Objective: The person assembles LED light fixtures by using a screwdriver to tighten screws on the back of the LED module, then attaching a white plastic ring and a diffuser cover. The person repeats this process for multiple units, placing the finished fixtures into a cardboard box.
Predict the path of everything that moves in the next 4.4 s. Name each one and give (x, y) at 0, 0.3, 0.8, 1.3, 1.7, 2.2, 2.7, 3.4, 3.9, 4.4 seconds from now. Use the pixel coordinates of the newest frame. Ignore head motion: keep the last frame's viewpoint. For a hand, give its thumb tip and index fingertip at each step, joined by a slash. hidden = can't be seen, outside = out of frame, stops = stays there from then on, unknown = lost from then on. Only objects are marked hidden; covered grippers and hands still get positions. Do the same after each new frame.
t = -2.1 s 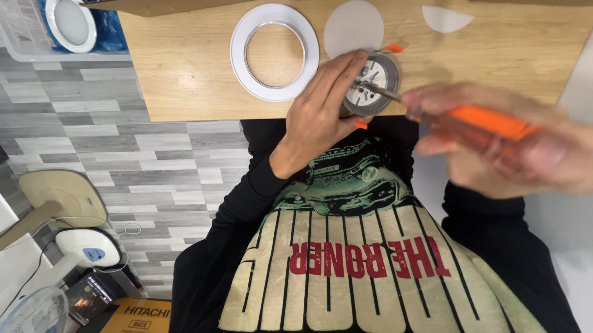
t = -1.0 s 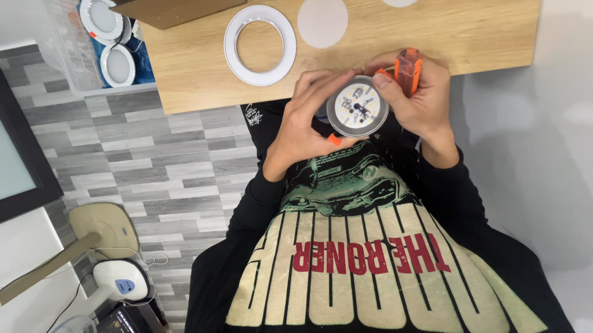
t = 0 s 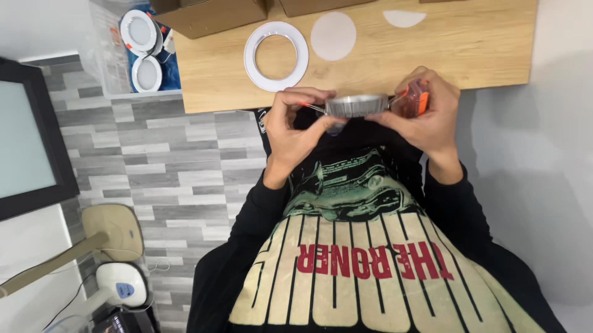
orange-handled screwdriver: (414, 98) (415, 89) (414, 91) (406, 108) (433, 116) (484, 143) (481, 135) (456, 140) (458, 145) (452, 137)
grey LED housing with orange clips: (357, 105) (357, 92) (350, 84) (351, 97) (333, 82) (330, 67) (332, 69) (336, 69) (336, 63) (331, 62)
left hand: (343, 114)/(314, 100) (347, 103)/(318, 77) (335, 91)/(306, 89) (332, 102)/(328, 92) (326, 95)/(306, 69) (323, 75)/(304, 62) (328, 80)/(306, 66) (332, 84)/(310, 67) (335, 87)/(310, 69) (331, 85)/(305, 69)
right hand: (372, 105)/(400, 86) (370, 96)/(398, 71) (370, 87)/(401, 76) (374, 96)/(388, 76) (401, 113)/(392, 98) (542, 173)/(489, 138) (547, 163)/(498, 125) (471, 186)/(487, 139) (457, 186)/(457, 147) (470, 173)/(454, 135)

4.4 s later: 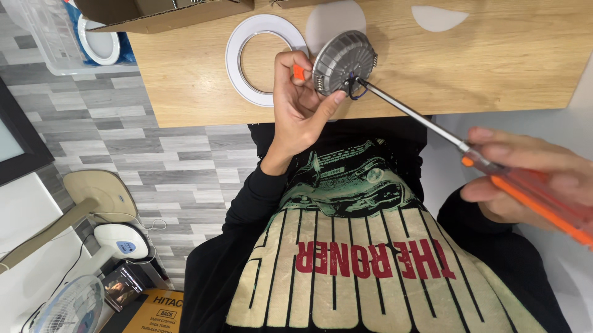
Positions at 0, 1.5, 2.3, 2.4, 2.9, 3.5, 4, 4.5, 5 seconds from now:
orange-handled screwdriver: (480, 162) (470, 198) (468, 89) (470, 81) (483, 42) (482, 37) (484, 31) (478, 38) (478, 38)
grey LED housing with orange clips: (344, 64) (351, 71) (304, 102) (301, 103) hidden hidden hidden hidden hidden
translucent white diffuser disc: (335, 20) (335, 20) (335, 20) (335, 20) (335, 20) (335, 20) (365, 99) (367, 100) (369, 89)
left hand: (342, 93)/(310, 73) (345, 102)/(318, 77) (292, 123)/(259, 105) (290, 125)/(250, 90) unknown
right hand: (494, 205)/(483, 162) (468, 231)/(487, 198) (434, 97)/(435, 76) (426, 89)/(419, 68) (428, 56)/(407, 41) (420, 48)/(409, 32) (422, 40)/(413, 27) (413, 96)/(417, 54) (405, 83)/(394, 89)

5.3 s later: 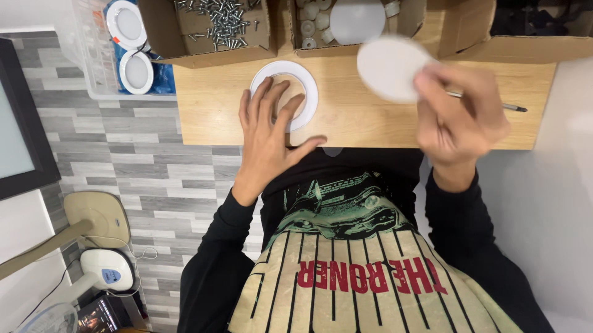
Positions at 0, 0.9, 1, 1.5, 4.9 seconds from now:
white plastic ring: (284, 96) (324, 110) (328, 105) (348, 105) hidden
translucent white diffuser disc: (397, 68) (361, 26) stops
left hand: (327, 136)/(301, 100) (302, 120)/(305, 104) (304, 117)/(307, 93) (327, 123)/(332, 106) (108, 23)/(111, 16)
right hand: (425, 75)/(414, 75) (355, 104)/(356, 87) (363, 109)/(364, 95) (387, 113)/(386, 104) (313, 155)/(307, 147)

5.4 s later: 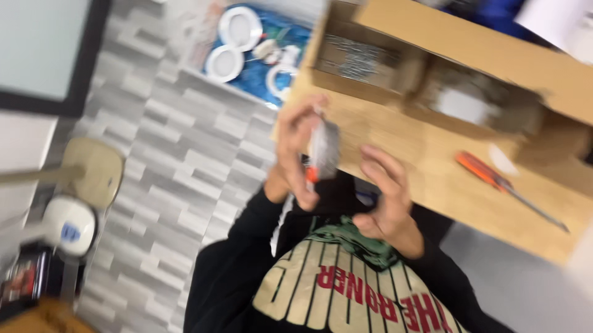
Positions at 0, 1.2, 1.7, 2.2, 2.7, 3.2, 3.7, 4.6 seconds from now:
orange-handled screwdriver: (505, 187) (505, 187) (505, 187) (505, 187) (505, 187) (503, 189) (510, 201) (524, 224)
grey LED housing with orange clips: (325, 150) (447, 175) (469, 177) (481, 192) (446, 199) (437, 190) stops
white plastic ring: (315, 148) (390, 147) (382, 140) (410, 139) stops
translucent white diffuser disc: hidden (432, 166) (448, 146) stops
left hand: (317, 201)/(314, 112) (362, 143)/(389, 109) (347, 135)/(356, 105) (421, 205)/(422, 159) (443, 225)/(450, 176) (437, 205)/(442, 169) stops
right hand: (359, 222)/(367, 159) (470, 180)/(453, 155) (499, 183)/(482, 161) (531, 195)/(495, 172) (497, 195)/(472, 187) (489, 184)/(491, 177) unknown

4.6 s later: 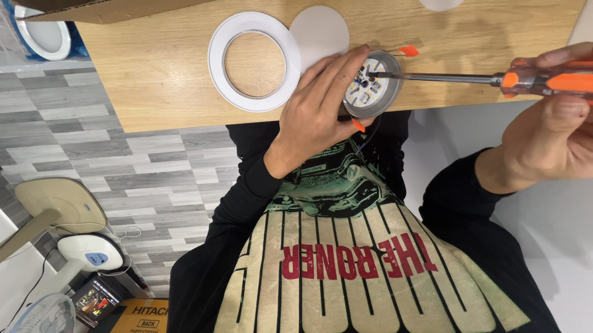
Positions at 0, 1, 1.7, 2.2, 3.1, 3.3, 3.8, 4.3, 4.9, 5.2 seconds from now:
orange-handled screwdriver: (505, 80) (483, 112) (487, 116) (461, 149) (518, 112) (524, 93) outside outside (558, 61) (574, 51)
grey LED housing with orange clips: (371, 84) (372, 85) (372, 86) (374, 83) (376, 60) (376, 46) (381, 6) outside (382, 45) (377, 52)
left hand: (382, 109)/(363, 55) (378, 107)/(365, 55) (382, 102)/(367, 54) (383, 104)/(368, 52) (382, 86)/(368, 27) (383, 74)/(368, 13) (387, 44)/outside (387, 27)/outside (381, 99)/outside (354, 93)/outside
right hand: (572, 103)/(544, 75) (532, 137)/(537, 114) (539, 143)/(544, 112) (572, 224)/(450, 168) (548, 123)/(546, 89) (563, 77)/(549, 56) outside outside (436, 22)/(425, 9) (453, 15)/(426, 15)

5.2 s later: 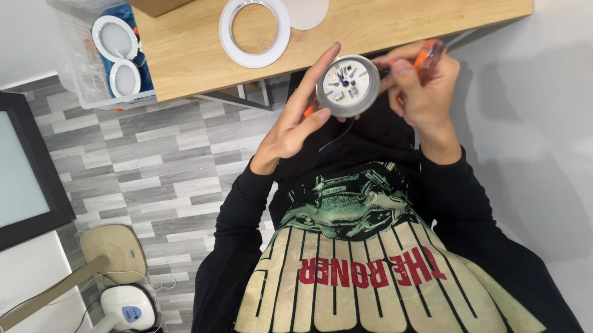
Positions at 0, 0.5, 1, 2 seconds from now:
orange-handled screwdriver: (426, 59) (414, 47) (421, 46) outside
grey LED housing with orange clips: (347, 85) (338, 76) (331, 61) outside
left hand: (331, 110)/(333, 51) (319, 101)/(322, 37) (324, 95)/(318, 28) (319, 44)/outside
right hand: (395, 58)/(382, 61) (385, 50)/(376, 55) (375, 54)/(370, 39) outside

